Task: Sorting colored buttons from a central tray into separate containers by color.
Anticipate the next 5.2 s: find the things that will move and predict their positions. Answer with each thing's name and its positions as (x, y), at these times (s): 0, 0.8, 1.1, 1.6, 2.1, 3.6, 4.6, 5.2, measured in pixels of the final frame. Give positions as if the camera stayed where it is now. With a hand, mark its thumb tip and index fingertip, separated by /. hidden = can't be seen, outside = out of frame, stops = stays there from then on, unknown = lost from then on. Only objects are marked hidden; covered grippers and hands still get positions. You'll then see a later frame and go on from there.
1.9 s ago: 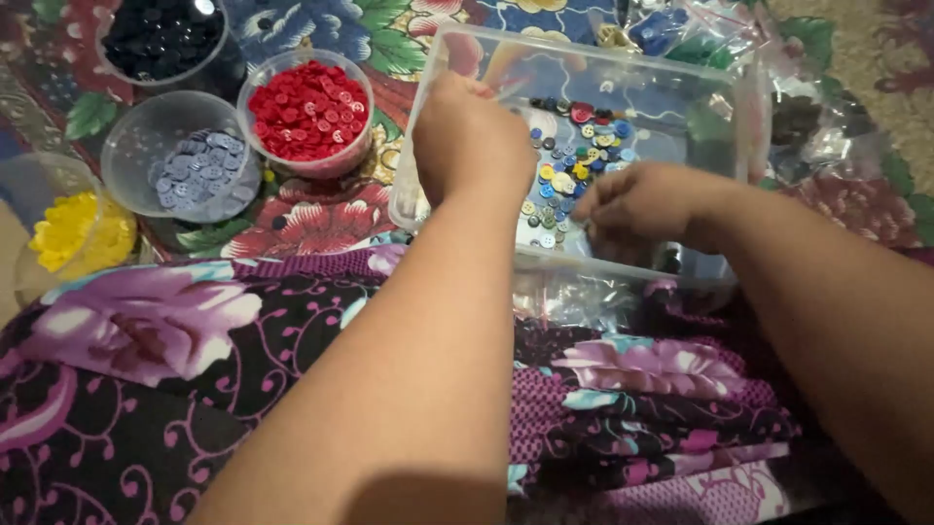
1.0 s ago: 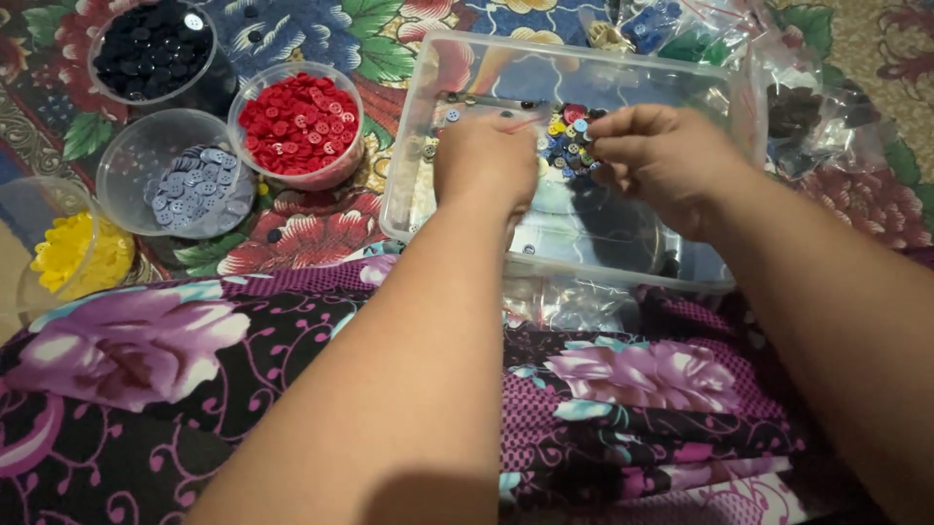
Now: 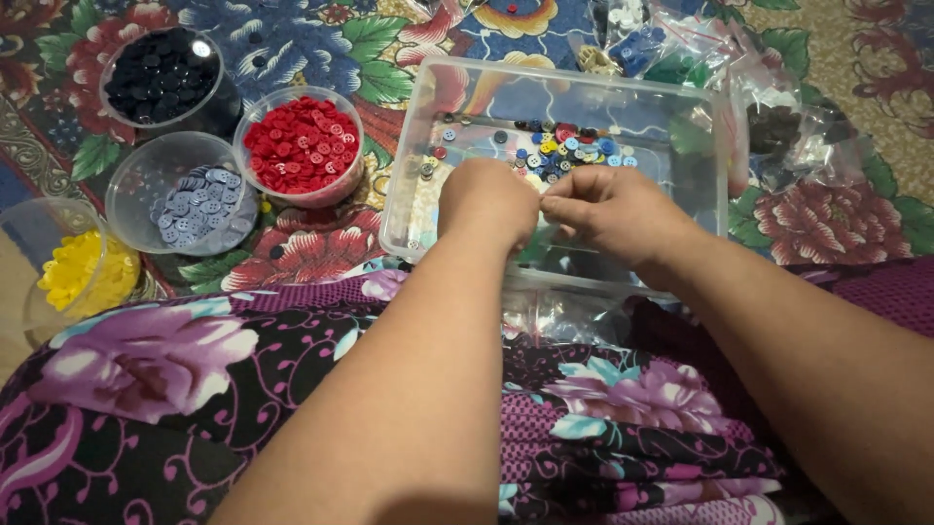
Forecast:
clear rectangular plastic tray: (558, 175) (558, 175) (531, 190) (586, 189) (588, 183) stops
small zip bag of green buttons: (543, 222) (619, 176) (677, 174) (768, 171) hidden hidden (785, 178) (785, 178)
small clear zip bag with red seal: hidden hidden hidden hidden hidden hidden (562, 214) (504, 158)
left hand: (519, 203)/(508, 210) (589, 277)/(555, 249) (518, 264)/(523, 263) (601, 276)/(599, 265) (602, 277)/(600, 269) (596, 280)/(604, 276) (557, 132)/(550, 198) (528, 161)/(497, 168)
right hand: (540, 206)/(542, 208) (658, 120)/(661, 124) (759, 137)/(761, 135) (780, 87)/(792, 110) (796, 105)/(802, 88) (784, 127)/(801, 140) (583, 203)/(563, 191) (575, 220)/(564, 200)

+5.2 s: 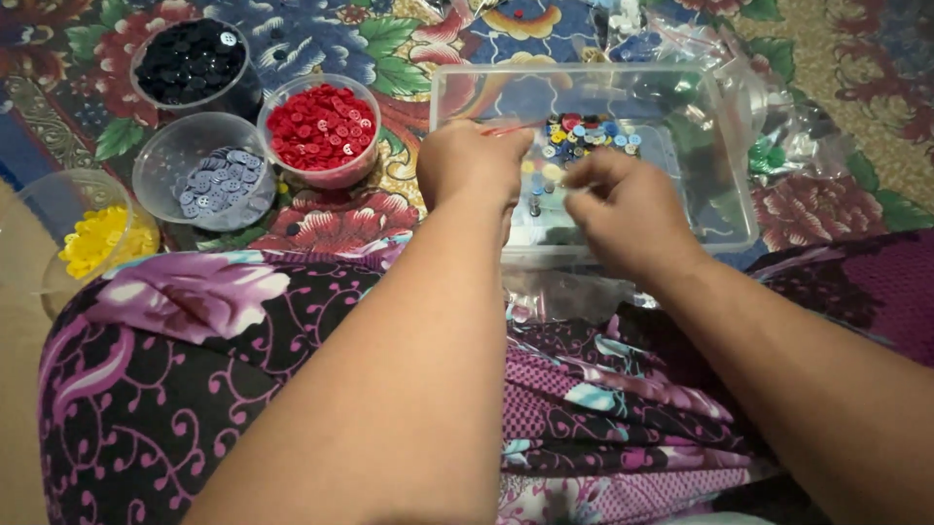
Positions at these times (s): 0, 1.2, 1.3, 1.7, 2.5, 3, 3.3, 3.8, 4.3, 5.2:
small clear zip bag with red seal: (514, 146) hidden hidden (549, 171) (556, 200) (564, 206) (562, 196) hidden hidden (581, 178)
left hand: (536, 148)/(506, 155) (532, 178)/(520, 172) (533, 161)/(508, 152) (557, 175)/(558, 192) (555, 191)/(538, 206) (555, 170)/(532, 182) (543, 178)/(529, 192) (560, 182)/(529, 169) (570, 167)/(544, 191) (610, 209)/(581, 170)
right hand: (578, 203)/(568, 185) (572, 195)/(572, 194) (574, 192)/(581, 193) (559, 177)/(568, 185) (565, 188)/(570, 208) (571, 156)/(569, 177) (559, 161)/(559, 189) (570, 178)/(588, 190) (578, 173)/(591, 184) (592, 167)/(596, 181)

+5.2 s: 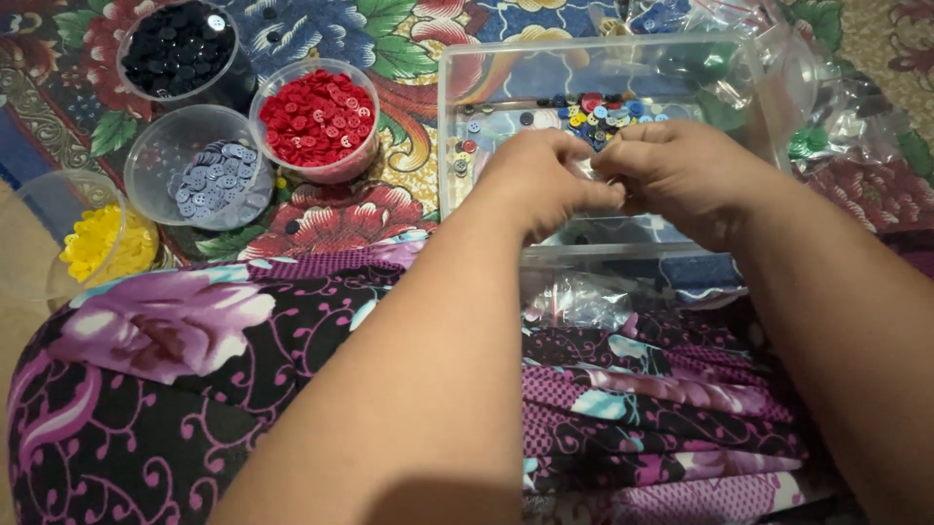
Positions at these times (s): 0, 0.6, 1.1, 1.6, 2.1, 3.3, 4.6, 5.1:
small clear zip bag with red seal: (587, 169) hidden hidden hidden hidden hidden hidden (558, 137)
left hand: (618, 204)/(587, 159) (515, 162)/(510, 162) (562, 198)/(557, 169) (559, 200)/(554, 167) (549, 193)/(552, 163) (550, 192)/(553, 161) (537, 170)/(558, 165) (546, 176)/(551, 150)
right hand: (598, 157)/(603, 173) (665, 184)/(621, 142) (612, 180)/(617, 162) (631, 194)/(638, 183) (625, 185)/(630, 181) (603, 197)/(607, 190) (609, 179)/(602, 163) (592, 134)/(591, 131)

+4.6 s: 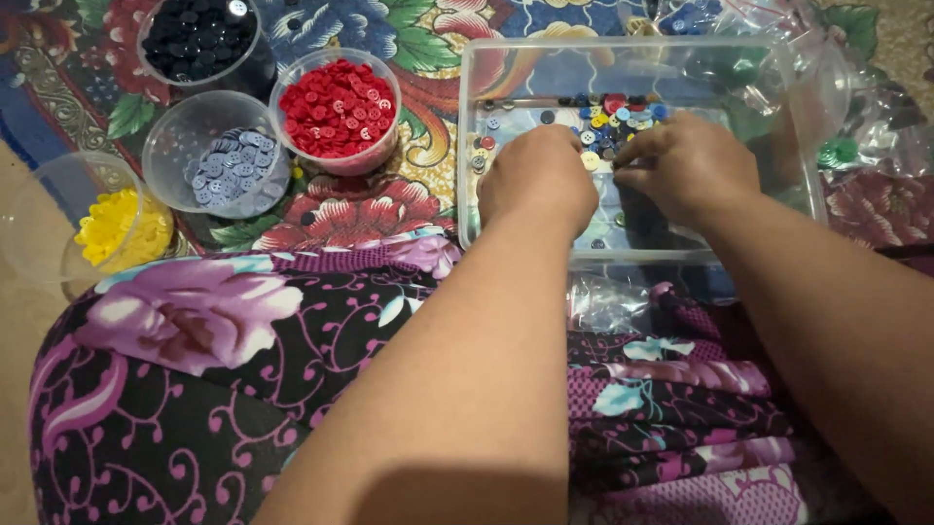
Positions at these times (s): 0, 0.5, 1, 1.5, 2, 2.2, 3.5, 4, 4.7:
small clear zip bag with red seal: hidden (580, 137) hidden hidden hidden hidden hidden hidden (558, 134)
left hand: (558, 170)/(578, 166) (565, 177)/(572, 151) (570, 171)/(564, 160) (567, 178)/(561, 166) (564, 177)/(565, 169) (567, 181)/(569, 163) (547, 186)/(551, 170) (540, 167)/(543, 169) (551, 168)/(550, 161)
right hand: (628, 182)/(622, 165) (616, 136)/(614, 133) (617, 168)/(618, 154) (672, 154)/(665, 150) (645, 134)/(642, 143) (611, 134)/(613, 136) (610, 143)/(605, 133) (586, 173)/(583, 148) (565, 137)/(570, 144)

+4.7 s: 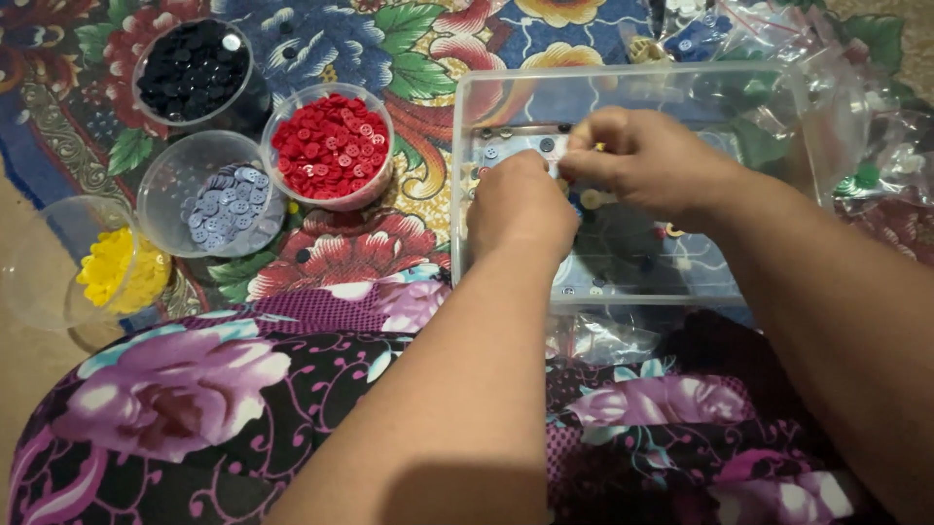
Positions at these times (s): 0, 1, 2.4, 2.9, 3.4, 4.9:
large pink-red button: (616, 124) (616, 124) (616, 124) (616, 124) (606, 146) hidden
left hand: (548, 194)/(548, 184) (536, 192)/(544, 189) (566, 201)/(522, 162) (547, 201)/(540, 175) (558, 195)/(547, 173) (561, 204)/(562, 156)
right hand: (561, 162)/(567, 168) (581, 188)/(574, 175) (654, 188)/(638, 159) (625, 185)/(600, 140) (661, 171)/(612, 143) (604, 145)/(608, 150)

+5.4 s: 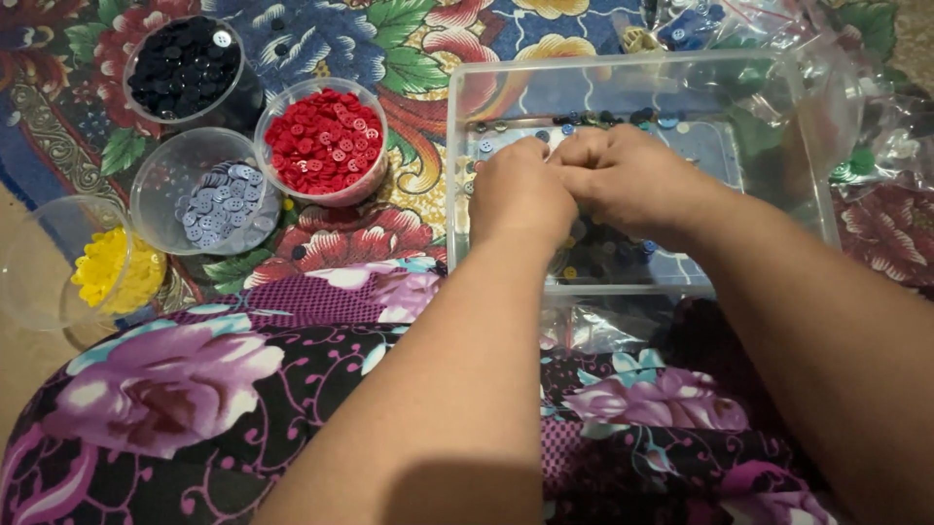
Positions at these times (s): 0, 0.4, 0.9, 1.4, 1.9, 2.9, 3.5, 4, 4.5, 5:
small clear zip bag with red seal: (552, 155) (553, 143) (551, 154) (548, 156) (551, 160) (558, 161) hidden hidden (540, 137) (567, 164)
left hand: (548, 170)/(550, 164) (541, 173)/(547, 178) (527, 182)/(537, 180) (533, 200)/(532, 195) (538, 203)/(529, 196) (541, 205)/(544, 198) (503, 153)/(510, 117) (516, 167)/(510, 117) (528, 151)/(528, 109) (558, 121)/(537, 79)
right hand: (550, 183)/(549, 199) (557, 146)/(559, 173) (706, 179)/(702, 169) (667, 189)/(675, 183) (646, 212)/(652, 201) (574, 170)/(581, 177) (617, 226)/(614, 211) (572, 253)/(559, 229) (635, 162)/(630, 152) (599, 151)/(584, 151)

